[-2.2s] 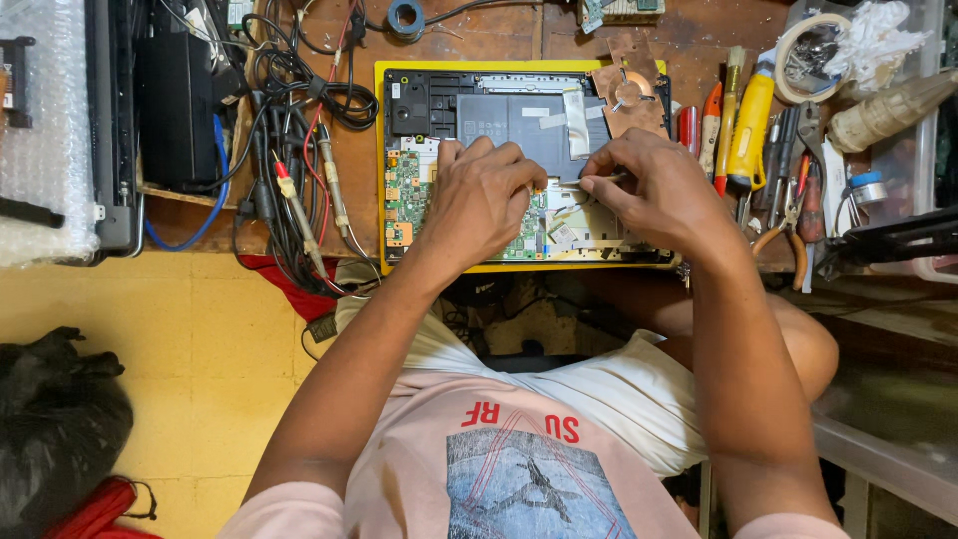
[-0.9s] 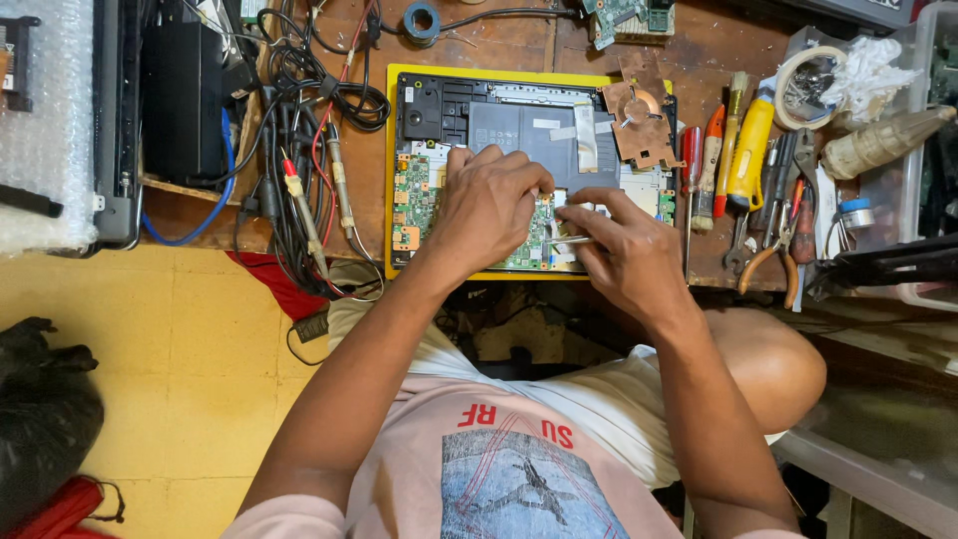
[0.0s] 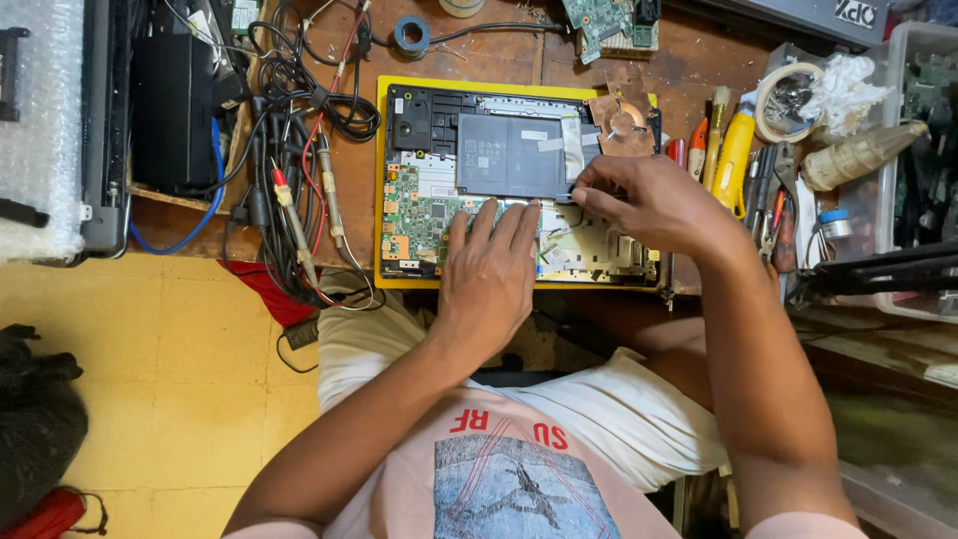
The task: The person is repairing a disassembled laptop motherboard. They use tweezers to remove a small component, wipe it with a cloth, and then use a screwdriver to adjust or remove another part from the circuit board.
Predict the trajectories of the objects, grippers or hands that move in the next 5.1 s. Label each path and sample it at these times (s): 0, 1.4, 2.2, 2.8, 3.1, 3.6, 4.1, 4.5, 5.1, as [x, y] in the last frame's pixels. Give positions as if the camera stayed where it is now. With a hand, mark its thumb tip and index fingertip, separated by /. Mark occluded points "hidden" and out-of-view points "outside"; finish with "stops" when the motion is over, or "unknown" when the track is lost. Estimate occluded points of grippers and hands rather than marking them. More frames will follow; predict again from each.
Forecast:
metal tweezers: [575, 198] [578, 206] [582, 199] [660, 163] [603, 160] [601, 156] [602, 154] [594, 154] [636, 164]
right hand: [585, 193]/[581, 199] [580, 204]/[576, 200] [583, 203]/[575, 199] [624, 187]/[611, 154] [592, 173]/[572, 167] [585, 167]/[574, 166] [584, 166]/[571, 171] [580, 164]/[568, 174] [627, 166]/[612, 160]

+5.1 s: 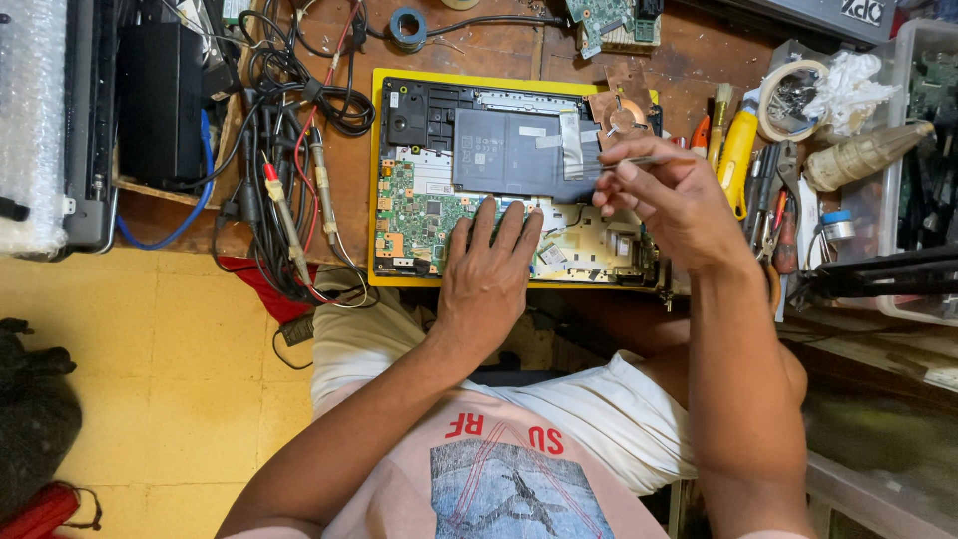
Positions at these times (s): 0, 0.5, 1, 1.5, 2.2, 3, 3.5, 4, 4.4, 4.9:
metal tweezers: [635, 163] [586, 205] stops
left hand: [519, 260]/[538, 219] [519, 257]/[538, 218] [521, 257]/[539, 218] [519, 260]/[538, 219] [520, 259]/[539, 218] [514, 246]/[533, 208] [504, 216]/[541, 204] stops
right hand: [625, 166]/[610, 160] [597, 208]/[586, 198] [582, 206]/[574, 197] [583, 205]/[577, 201] [582, 205]/[576, 202] [584, 197]/[576, 199] stops

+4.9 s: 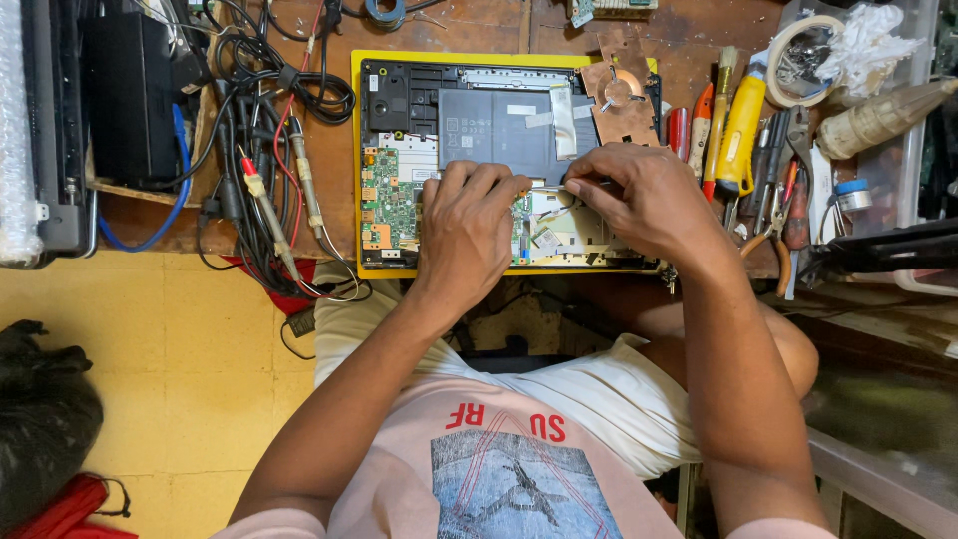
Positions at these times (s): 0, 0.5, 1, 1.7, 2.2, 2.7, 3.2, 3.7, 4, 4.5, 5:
metal tweezers: [572, 187] [569, 188] [568, 188] [560, 208] [549, 216] [555, 209] [647, 126] [647, 133] [637, 134] [621, 105] hidden
left hand: [493, 200]/[531, 187] [498, 197]/[534, 186] [502, 196]/[532, 190] [502, 194]/[531, 192] [499, 195]/[530, 193] [501, 196]/[529, 191] [495, 208]/[533, 182] [503, 226]/[530, 201] [509, 223]/[530, 197] [488, 173]/[486, 178] [463, 43]/[452, 26]
right hand: [572, 173]/[571, 181] [573, 176]/[571, 182] [576, 176]/[571, 182] [566, 212]/[552, 197] [565, 217]/[542, 207] [566, 215]/[547, 203] [635, 145]/[629, 124] [638, 133]/[627, 118] [632, 139]/[622, 122] [637, 128]/[611, 95] outside

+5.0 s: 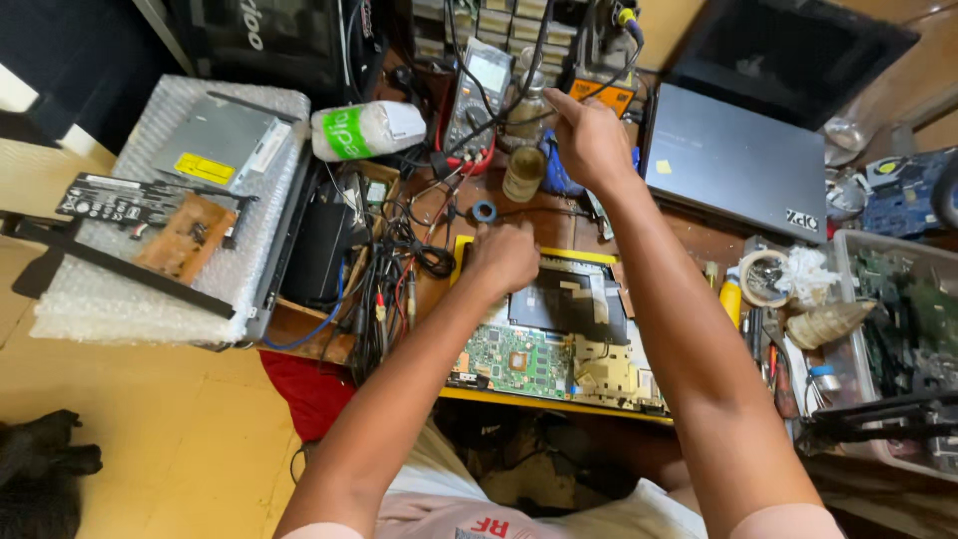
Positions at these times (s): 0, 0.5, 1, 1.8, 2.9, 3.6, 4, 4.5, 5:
metal tweezers: hidden hidden hidden [652, 267] hidden hidden hidden [753, 342] [782, 356]
crumpled white tissue wad: [808, 274] [808, 274] [808, 274] [808, 274] [804, 262] [760, 286] [760, 285] [743, 296] [724, 299]
left hand: [537, 243]/[527, 232] [543, 242]/[530, 238] [545, 242]/[531, 236] [576, 256]/[571, 253] [727, 331]/[730, 331] [765, 278]/[754, 275] [767, 295]/[754, 284] [760, 298]/[748, 303] [740, 295]/[714, 300]
right hand: [561, 116]/[547, 87] [549, 109]/[544, 108] [546, 113]/[534, 94] [658, 228]/[649, 234] [796, 291]/[787, 297] [781, 330]/[780, 322] [764, 322]/[760, 319] [749, 319]/[758, 339] [784, 346]/[782, 338]

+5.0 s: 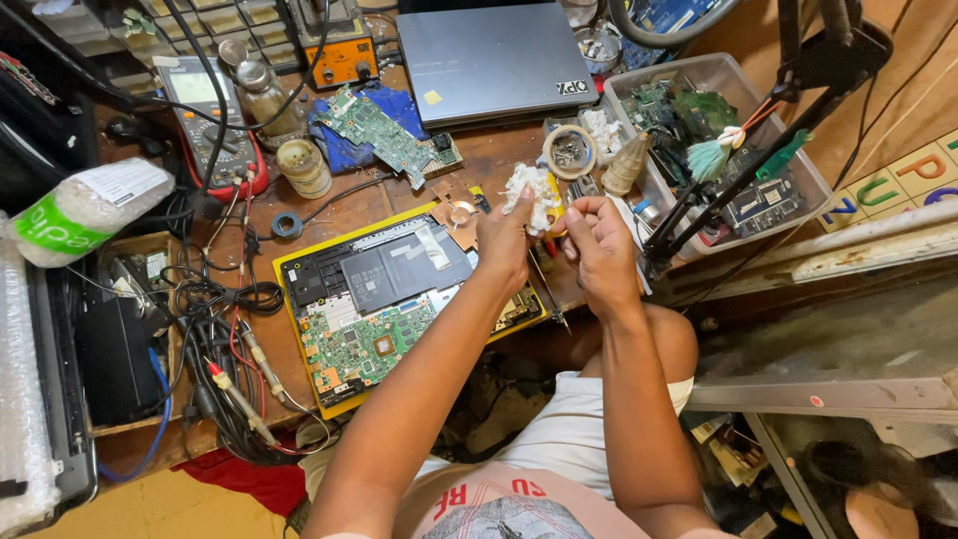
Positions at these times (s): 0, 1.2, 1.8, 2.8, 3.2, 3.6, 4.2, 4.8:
metal tweezers: [576, 219] [562, 235] [513, 204] hidden hidden [273, 123] hidden hidden
crumpled white tissue wad: [530, 190] [495, 175] [458, 191] [278, 214] [291, 211] [281, 201] [414, 203] [441, 204]
left hand: [531, 182]/[525, 195] [503, 177]/[505, 195] [476, 173]/[452, 195] [278, 203]/[292, 217] [290, 202]/[299, 222] [280, 187]/[289, 209] [415, 205]/[428, 233] [442, 215]/[456, 229]
right hand: [573, 210]/[571, 204] [550, 232]/[560, 220] [509, 212]/[507, 179] [275, 106]/[257, 87] [282, 92]/[277, 89] [271, 129]/[261, 101] [428, 241]/[426, 219] [463, 235]/[474, 239]

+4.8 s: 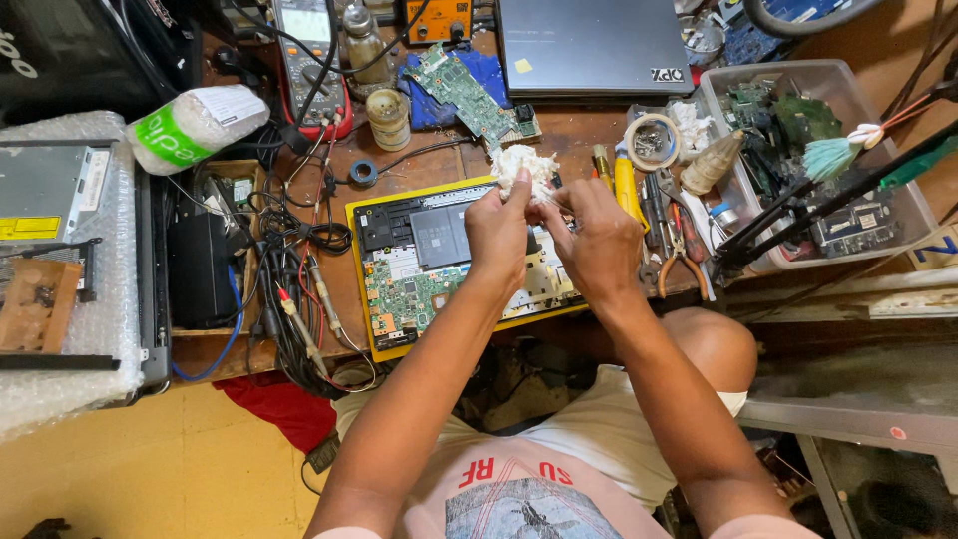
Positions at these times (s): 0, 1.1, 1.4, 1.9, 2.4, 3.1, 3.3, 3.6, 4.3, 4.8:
metal tweezers: hidden hidden [561, 191] [567, 205] [592, 182] [622, 155] [528, 201] [504, 200] [537, 236] [529, 269]
crumpled white tissue wad: [522, 169] [523, 183] [516, 183] [530, 189] [570, 182] [681, 104] stops
left hand: [520, 180]/[530, 197] [530, 190]/[537, 222] [517, 189]/[530, 217] [538, 187]/[550, 206] [576, 192]/[579, 222] [556, 224]/[551, 261] [418, 247]/[418, 213] [326, 244]/[350, 256] [337, 264]/[354, 263] [343, 264]/[357, 263]
right hand: [546, 200]/[556, 205] [547, 207]/[546, 204] [529, 211]/[560, 203] [563, 208]/[559, 194] [593, 217]/[605, 222] [644, 145]/[631, 153] [537, 198]/[521, 199] [493, 201]/[484, 198] [535, 212]/[524, 205] [501, 248]/[491, 250]

